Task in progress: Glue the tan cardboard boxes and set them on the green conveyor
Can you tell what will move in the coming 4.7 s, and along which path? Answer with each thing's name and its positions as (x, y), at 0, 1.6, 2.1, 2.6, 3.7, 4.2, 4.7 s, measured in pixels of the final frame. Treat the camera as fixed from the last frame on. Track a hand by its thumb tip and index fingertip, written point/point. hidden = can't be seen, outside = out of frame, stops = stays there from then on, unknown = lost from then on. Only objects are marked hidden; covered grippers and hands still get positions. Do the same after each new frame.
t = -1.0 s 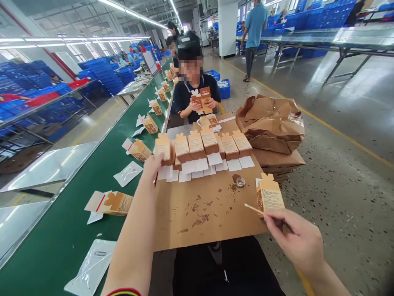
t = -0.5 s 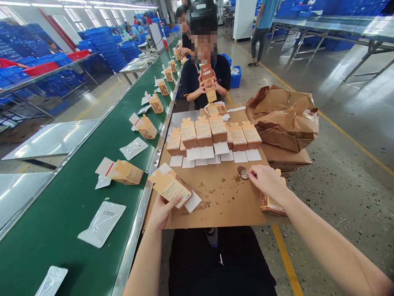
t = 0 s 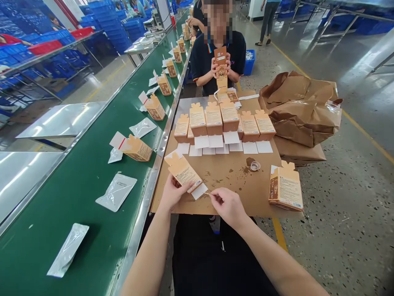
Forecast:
tan cardboard box: (184, 172) (142, 143) stops
tan cardboard box: hidden (183, 117) (183, 117) (162, 130) (183, 174) (190, 186) (120, 192)
glue swab stick: (209, 194) (242, 204) (257, 204) (262, 162) (204, 194) (227, 206) (228, 212)
left hand: (194, 181)/(184, 172) (135, 207)/(94, 221) unknown
right hand: (213, 194)/(210, 201) (250, 207)/(248, 213) (271, 210)/(264, 215) (268, 164)/(265, 170) (209, 195)/(207, 203) (233, 208)/(231, 216) (237, 213)/(234, 224)

